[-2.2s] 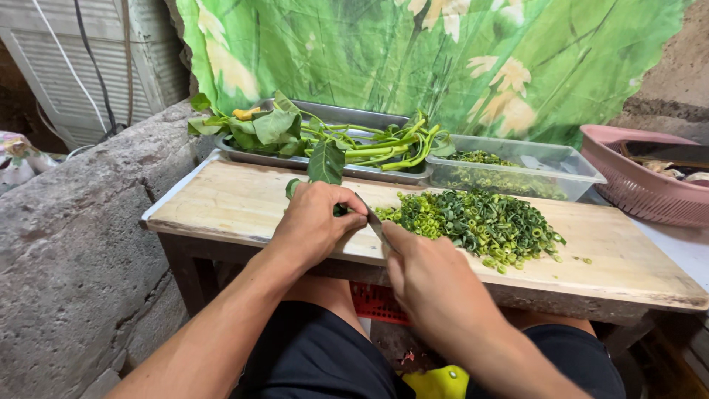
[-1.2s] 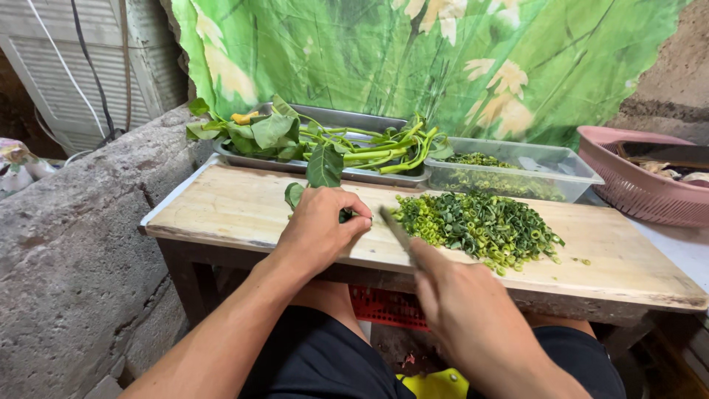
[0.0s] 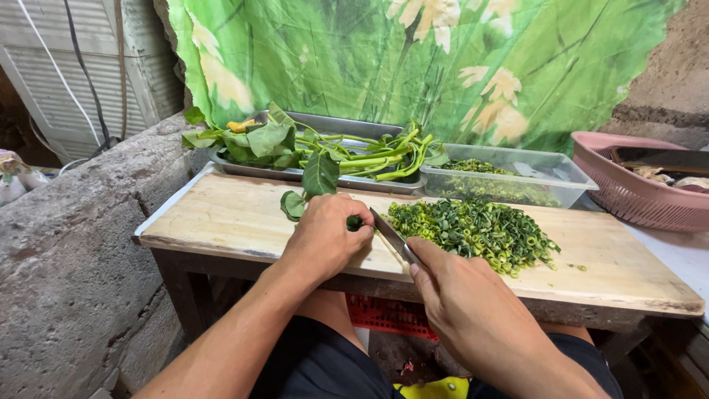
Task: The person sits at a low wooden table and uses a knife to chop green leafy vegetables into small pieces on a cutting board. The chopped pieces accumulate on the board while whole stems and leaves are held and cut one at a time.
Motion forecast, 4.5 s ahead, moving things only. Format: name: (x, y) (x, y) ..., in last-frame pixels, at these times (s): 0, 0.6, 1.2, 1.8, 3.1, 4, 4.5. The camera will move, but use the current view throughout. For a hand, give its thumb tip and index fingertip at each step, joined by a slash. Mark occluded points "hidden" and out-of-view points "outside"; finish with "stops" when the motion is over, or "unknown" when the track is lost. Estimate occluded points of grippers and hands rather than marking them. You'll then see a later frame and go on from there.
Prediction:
small kitchen knife: (395, 239) (391, 238) (393, 240) (395, 248) (393, 245) (375, 233) (395, 235)
right hand: (406, 266)/(409, 255) (406, 272)/(402, 254) (404, 269)/(405, 251) (414, 286)/(404, 250) (409, 280)/(405, 255) (384, 260)/(387, 250) (411, 268)/(412, 243)

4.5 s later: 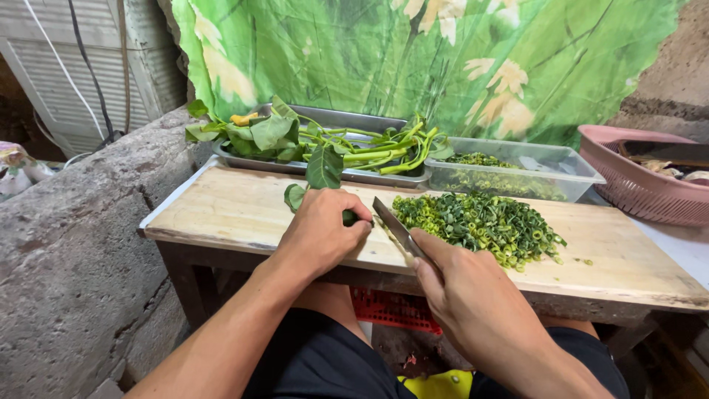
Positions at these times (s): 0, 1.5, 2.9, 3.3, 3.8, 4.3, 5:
small kitchen knife: (399, 229) (385, 228) (379, 230) (380, 236) (387, 226) (370, 222) (382, 230)
right hand: (414, 262)/(416, 237) (398, 256)/(395, 242) (387, 255)/(406, 266) (401, 277)/(388, 234) (401, 252)/(393, 224) (377, 249)/(376, 233) (397, 263)/(390, 236)

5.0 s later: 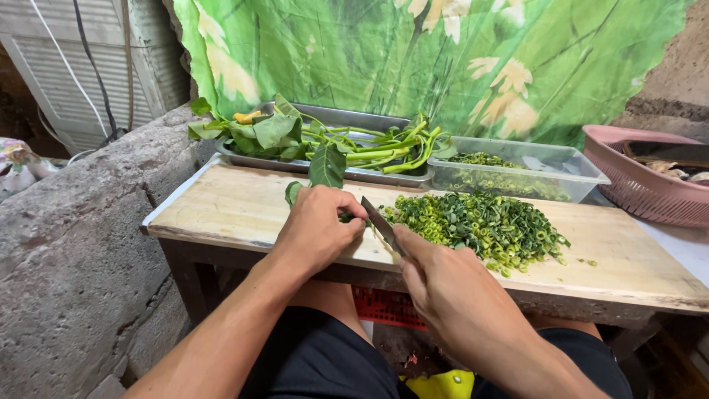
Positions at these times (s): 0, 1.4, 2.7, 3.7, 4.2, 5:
small bunch of green leaves: (346, 216) (358, 220) (357, 219) (362, 227) hidden hidden
right hand: (400, 262)/(393, 235) (406, 256)/(403, 226) (400, 257)/(391, 236) (407, 260)/(399, 227) (386, 251)/(382, 236) (396, 259)/(392, 236)

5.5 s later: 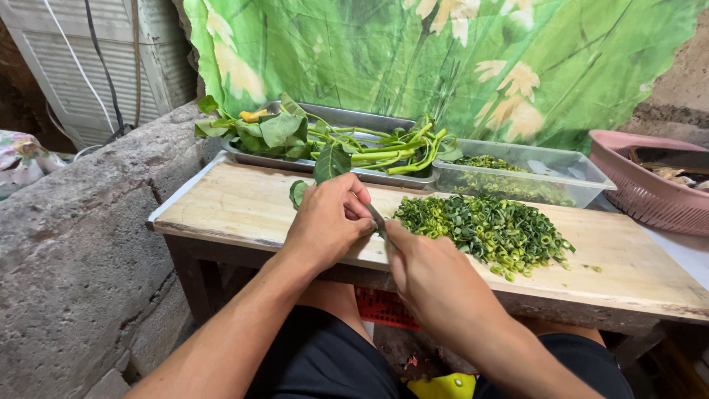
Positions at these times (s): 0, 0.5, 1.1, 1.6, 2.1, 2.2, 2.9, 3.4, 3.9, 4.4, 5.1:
small kitchen knife: (379, 223) (396, 232) (387, 233) (391, 241) (396, 230) (394, 233) (393, 237) (386, 230) (386, 234) (408, 231) (389, 225)
left hand: (370, 222)/(364, 206) (365, 215)/(366, 203) (365, 220)/(362, 205) (368, 222)/(365, 209) (368, 219)/(363, 203) (368, 219)/(362, 198) (366, 219)/(360, 197) (365, 220)/(359, 200) (364, 218)/(360, 197) (379, 224)/(379, 217) (373, 222)/(373, 207)
right hand: (388, 251)/(386, 239) (408, 259)/(405, 240) (403, 262)/(396, 237) (410, 279)/(402, 241) (413, 264)/(410, 231) (410, 264)/(407, 231) (410, 274)/(400, 238) (398, 260)/(393, 235) (402, 273)/(391, 235) (427, 262)/(416, 234) (400, 254)/(393, 233)

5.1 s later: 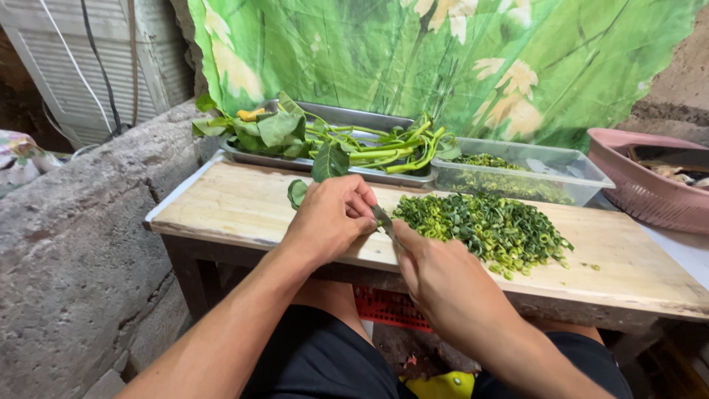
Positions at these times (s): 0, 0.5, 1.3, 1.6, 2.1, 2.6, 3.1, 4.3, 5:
small kitchen knife: (387, 224) (396, 231) (397, 232) (392, 229) (395, 233) (395, 230) (388, 226) (397, 225) (428, 227)
right hand: (397, 253)/(391, 231) (411, 262)/(406, 234) (414, 261)/(408, 231) (409, 258)/(402, 231) (412, 262)/(405, 230) (409, 259)/(401, 234) (407, 262)/(397, 227) (416, 259)/(405, 228) (438, 251)/(436, 223)

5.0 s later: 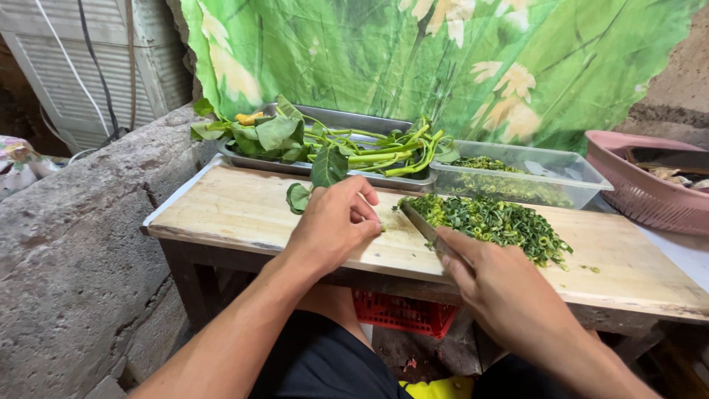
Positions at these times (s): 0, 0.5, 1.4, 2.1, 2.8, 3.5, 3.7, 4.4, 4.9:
small kitchen knife: (428, 231) (427, 213) (416, 242) (406, 237) (402, 235) (404, 233) (405, 237) (411, 235) (397, 233)
small bunch of green leaves: (381, 229) (415, 238) (393, 231) (391, 231) hidden hidden hidden hidden hidden
left hand: (377, 224)/(372, 207) (405, 241)/(419, 232) (389, 230)/(384, 227) (387, 228)/(383, 225) (390, 231)/(385, 227) (383, 225)/(380, 223) stops
right hand: (438, 254)/(436, 226) (442, 235)/(433, 216) (438, 277)/(432, 252) (419, 263)/(412, 237) (407, 258)/(401, 239) (423, 266)/(414, 237) (417, 268)/(412, 242) (422, 262)/(421, 235) (407, 261)/(402, 241)

